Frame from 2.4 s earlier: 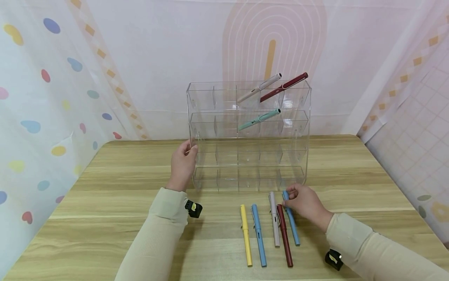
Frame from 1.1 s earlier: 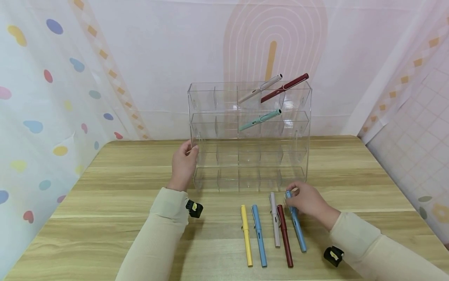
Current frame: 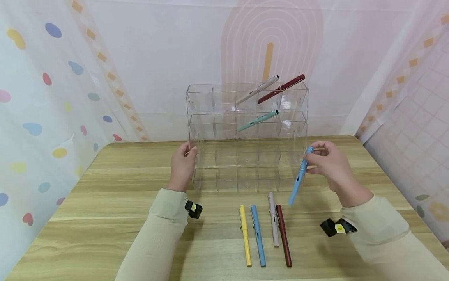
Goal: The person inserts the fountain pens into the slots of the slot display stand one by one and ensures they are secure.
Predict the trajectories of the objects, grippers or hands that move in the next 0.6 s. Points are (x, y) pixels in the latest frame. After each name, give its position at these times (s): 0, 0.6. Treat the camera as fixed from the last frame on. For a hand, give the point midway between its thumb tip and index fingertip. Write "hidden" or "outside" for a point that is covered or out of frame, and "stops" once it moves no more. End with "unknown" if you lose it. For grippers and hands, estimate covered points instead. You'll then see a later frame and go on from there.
light blue fountain pen: (300, 176) (304, 140)
right hand: (295, 151) (310, 121)

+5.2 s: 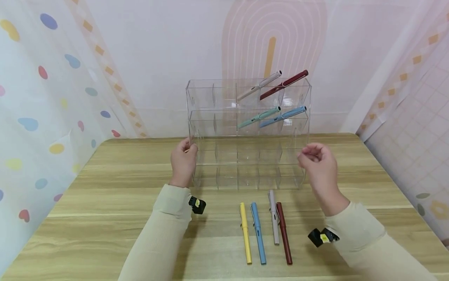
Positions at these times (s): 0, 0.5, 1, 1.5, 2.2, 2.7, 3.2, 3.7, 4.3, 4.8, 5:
dark red fountain pen: (284, 233) (284, 233) (284, 233) (285, 232) (291, 233) (290, 226) (288, 207) (287, 183) (280, 157) (277, 141) (274, 140)
right hand: (289, 151) (274, 184) (268, 200) (266, 208) (269, 210) (271, 199) (277, 180) (287, 161) (290, 144) (288, 135) (282, 134)

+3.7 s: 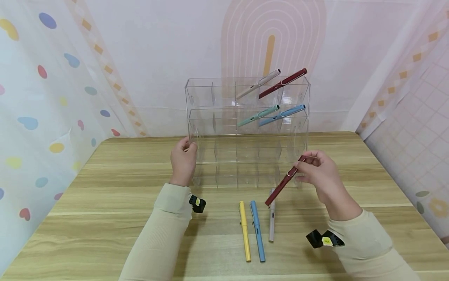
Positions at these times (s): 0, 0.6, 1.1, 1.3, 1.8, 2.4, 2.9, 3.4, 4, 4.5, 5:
dark red fountain pen: (286, 181) (279, 156) (276, 140) (273, 138) (264, 141) (259, 145) stops
right hand: (286, 159) (289, 142) (287, 134) (281, 133) (268, 134) (261, 138) (260, 139) (261, 139) (270, 156) (268, 173) (264, 187)

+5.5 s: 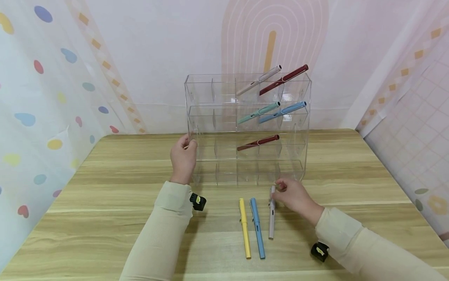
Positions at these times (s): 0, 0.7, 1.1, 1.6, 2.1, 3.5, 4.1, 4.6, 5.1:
light grey fountain pen: (272, 212) (273, 213) (280, 215) (281, 215) (283, 200) (307, 131) (293, 137) (285, 140) (282, 141)
right hand: (263, 189) (258, 192) (259, 193) (260, 191) (268, 173) (313, 122) (298, 130) (290, 134) (286, 135)

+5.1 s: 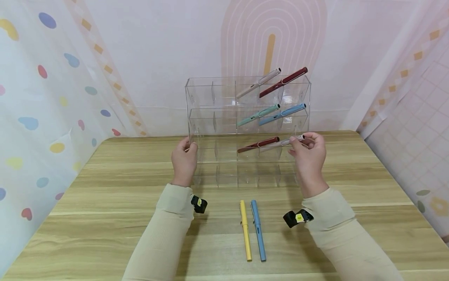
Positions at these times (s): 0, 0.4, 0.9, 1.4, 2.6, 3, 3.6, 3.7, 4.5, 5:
right hand: (286, 136) (284, 138) (285, 139) (290, 143) (247, 198) (242, 204) (241, 205) (241, 206) (242, 208) (244, 200)

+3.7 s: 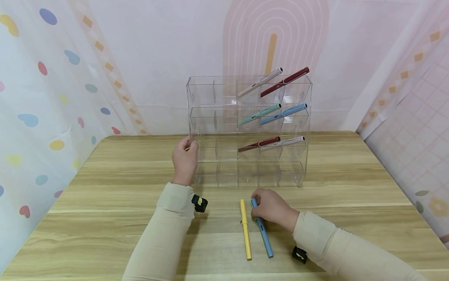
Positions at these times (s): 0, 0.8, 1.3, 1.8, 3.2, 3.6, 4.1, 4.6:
light blue fountain pen: (262, 228) (264, 229) (266, 224) (268, 207) (275, 159) (271, 161) (262, 166) (259, 169)
right hand: (241, 205) (242, 207) (244, 200) (252, 180) (283, 151) (277, 156) (267, 162) (262, 165)

